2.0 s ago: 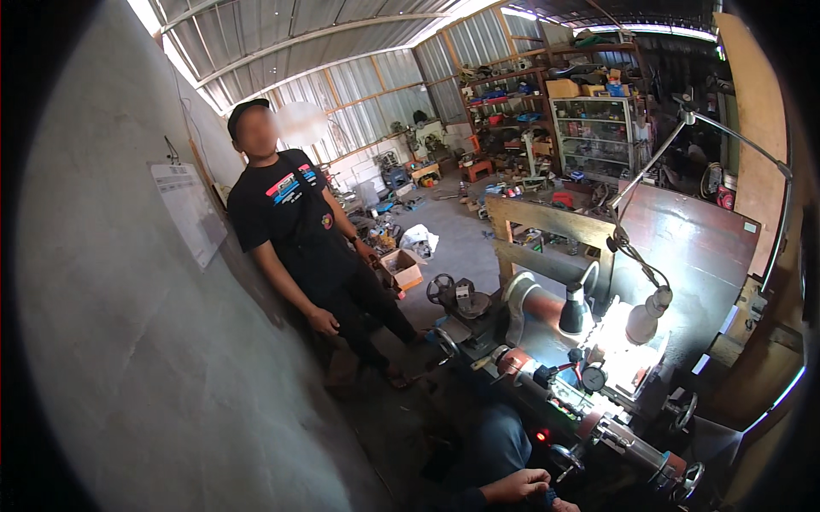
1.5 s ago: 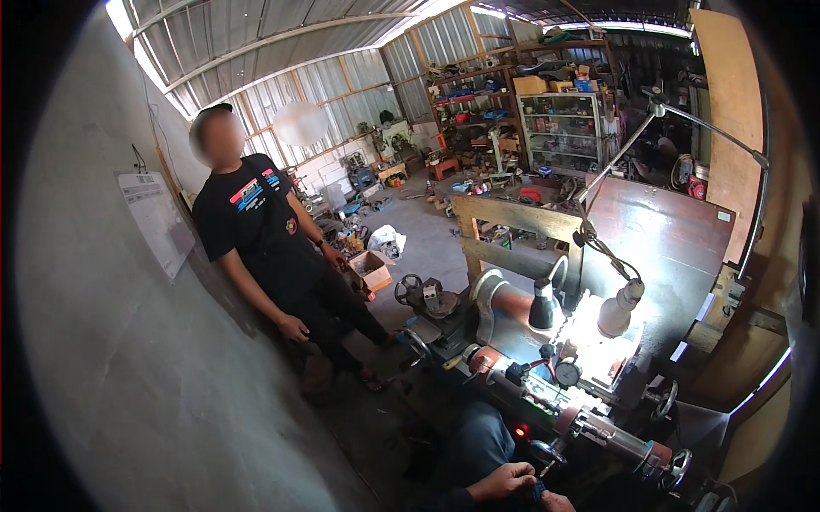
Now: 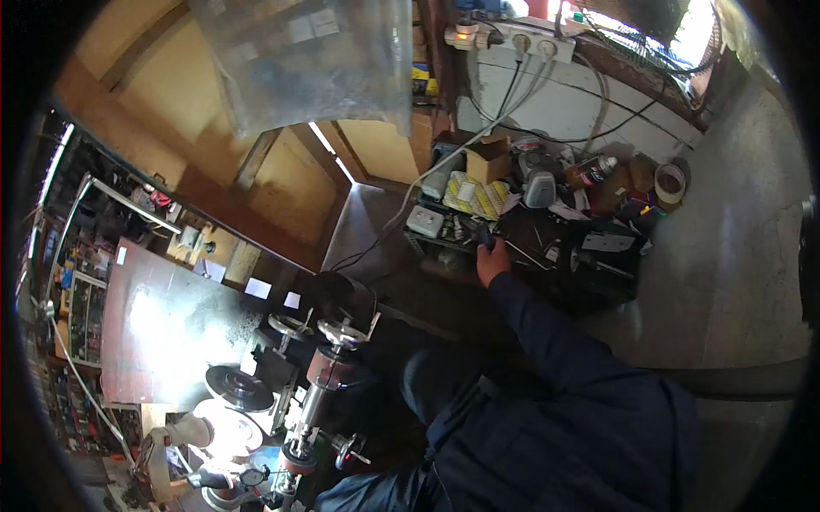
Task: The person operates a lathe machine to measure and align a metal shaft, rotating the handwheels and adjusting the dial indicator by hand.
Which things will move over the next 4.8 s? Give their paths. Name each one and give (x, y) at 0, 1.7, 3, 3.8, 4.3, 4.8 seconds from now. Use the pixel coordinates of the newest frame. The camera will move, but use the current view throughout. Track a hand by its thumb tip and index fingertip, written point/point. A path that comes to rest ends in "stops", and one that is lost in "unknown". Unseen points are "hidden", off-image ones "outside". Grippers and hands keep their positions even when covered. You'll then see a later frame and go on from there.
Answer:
chrome spoked handwheel: (342, 332) (342, 332) (335, 332) (365, 308) (341, 332) (342, 329)
left hand: (306, 498)/(303, 500) outside (288, 465)/(286, 472) (291, 448)/(288, 454) stops
right hand: (476, 244)/(487, 242) (499, 242)/(496, 246) (340, 321)/(331, 299) (381, 325)/(388, 301) (365, 340)/(358, 311) (307, 316)/(303, 290)

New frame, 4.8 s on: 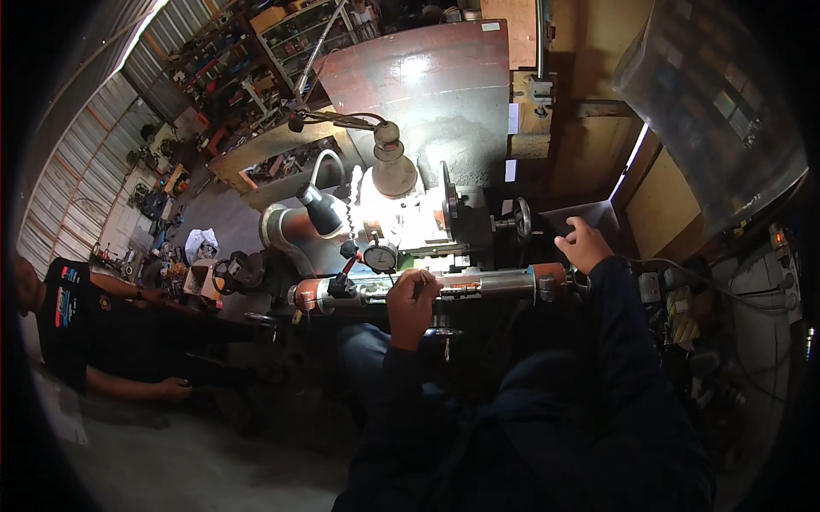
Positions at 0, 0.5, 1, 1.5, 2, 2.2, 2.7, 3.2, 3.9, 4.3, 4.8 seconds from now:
chrome spoked handwheel: (578, 276) (573, 274) (577, 277) (580, 277) (582, 274) (582, 273) (586, 274) (589, 283) (574, 267) (572, 262) (562, 257)
thin metal rod: (427, 280) (405, 277) (405, 281) (415, 279) (426, 277) (406, 285) (358, 303) (372, 295) hidden hidden hidden
left hand: (433, 281)/(430, 282) (409, 285)/(405, 284) (425, 282)/(418, 285) (427, 284)/(427, 287) (433, 281)/(430, 282) (420, 284)/(417, 286) (375, 297)/(367, 300) (388, 290)/(379, 293) (403, 285)/(395, 280) (398, 283)/(394, 278) (396, 283)/(395, 279)
right hand: (561, 236)/(573, 220) (558, 257)/(576, 232) (585, 274)/(590, 250) (586, 276)/(589, 254) (584, 270)/(587, 249) (583, 266)/(588, 246) (585, 277)/(591, 256) (575, 300)/(594, 291) (573, 287)/(584, 273) (587, 244)/(593, 226) (558, 232)/(568, 219)

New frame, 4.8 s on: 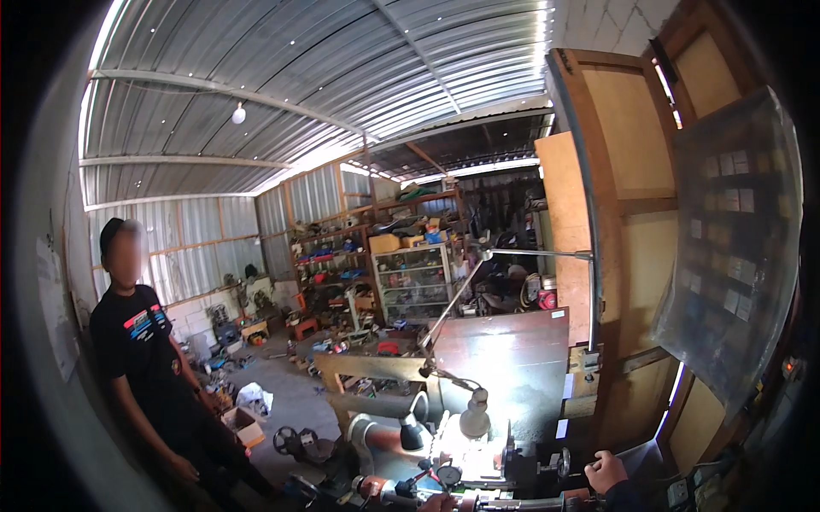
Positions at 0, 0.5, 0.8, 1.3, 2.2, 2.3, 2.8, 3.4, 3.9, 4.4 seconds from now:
chrome spoked handwheel: (598, 493) hidden hidden hidden hidden hidden hidden (615, 498) stops
left hand: (447, 499)/(446, 497) (442, 499)/(441, 498) (441, 499)/(440, 499) (442, 500)/(441, 499) (436, 502)/(436, 503) (433, 503)/(433, 504) (443, 505)/(442, 504) (433, 503)/(429, 506) (442, 507)/(437, 507) (445, 507)/(441, 509)
right hand: (590, 468)/(600, 456) (585, 471)/(596, 460) (584, 472)/(595, 460) (584, 472)/(594, 460) (581, 477)/(593, 465) (582, 478)/(594, 465) (584, 481)/(596, 469) outside/(618, 511) outside outside

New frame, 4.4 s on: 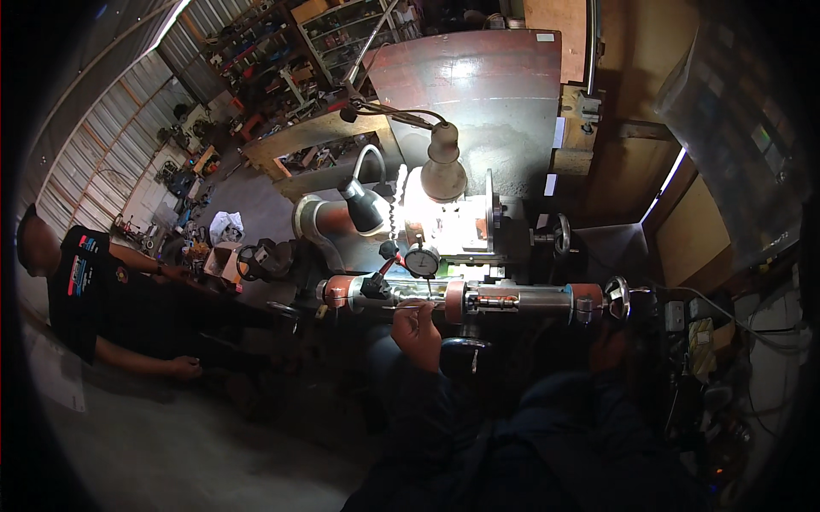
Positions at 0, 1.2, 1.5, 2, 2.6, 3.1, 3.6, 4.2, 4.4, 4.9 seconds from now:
thin metal rod: (414, 305) hidden hidden hidden hidden hidden (366, 309) (380, 313) stops
left hand: (428, 304)/(423, 308) (432, 299)/(435, 301) (438, 301)/(435, 300) (439, 298)/(443, 296) (440, 296)/(437, 296) (428, 297)/(425, 298) (375, 307)/(361, 300) (375, 310)/(372, 300) stops
right hand: (603, 324)/(607, 323) (629, 309)/(657, 289) (614, 228)/(619, 215) (576, 261)/(582, 249) (598, 244)/(603, 223) (636, 279)/(631, 277) (625, 315)/(625, 314) (633, 272)/(629, 279) (625, 275)/(621, 284) (629, 316)/(627, 318)

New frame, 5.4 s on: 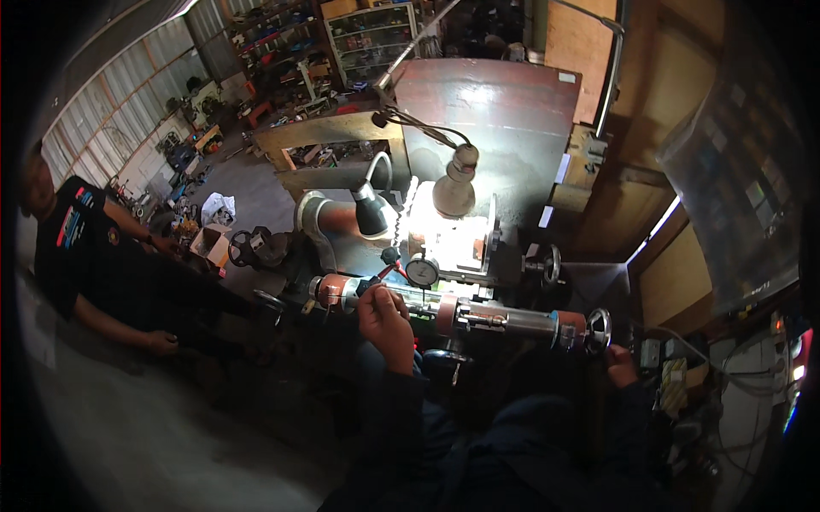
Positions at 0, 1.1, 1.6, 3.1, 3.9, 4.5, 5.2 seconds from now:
thin metal rod: (392, 289) (405, 295) (412, 292) (388, 331) (393, 330) (384, 302) hidden
left hand: (380, 289)/(385, 288) (413, 302)/(413, 298) (416, 303)/(421, 300) (373, 326)/(379, 322) (380, 325)/(385, 320) (369, 301)/(377, 294) (390, 288)/(395, 288)
right hand: (606, 350)/(604, 350) (596, 346)/(590, 348) (595, 345)/(588, 348) (595, 328)/(591, 330) (616, 317)/(610, 327) (593, 314)/(595, 309) (599, 334)/(607, 306)

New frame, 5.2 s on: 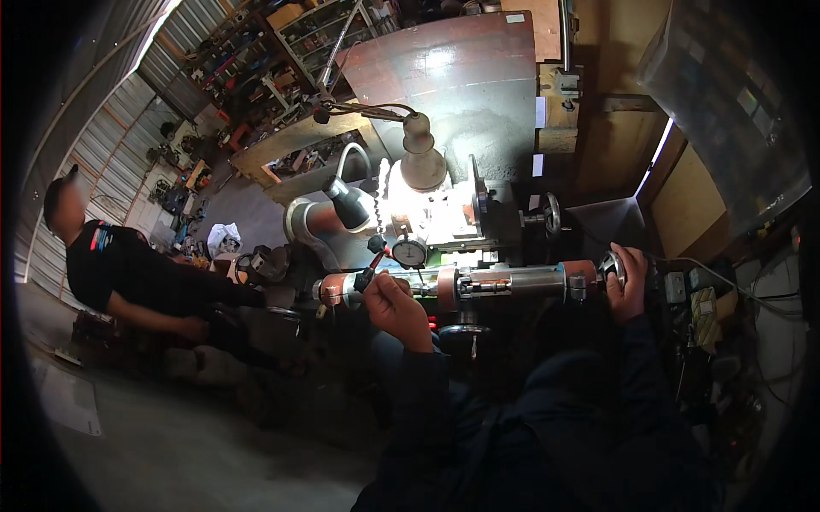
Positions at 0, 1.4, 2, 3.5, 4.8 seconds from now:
thin metal rod: hidden (407, 270) (380, 301) (396, 320) (392, 314)
left hand: (383, 276)/(388, 275) (407, 277)/(411, 273) (355, 304)/(365, 302) (357, 308)/(364, 306) (356, 304)/(364, 299)
right hand: (614, 278)/(616, 247) (621, 269)/(620, 249) (620, 260)/(617, 257) (619, 285)/(617, 284) (616, 245)/(614, 247)

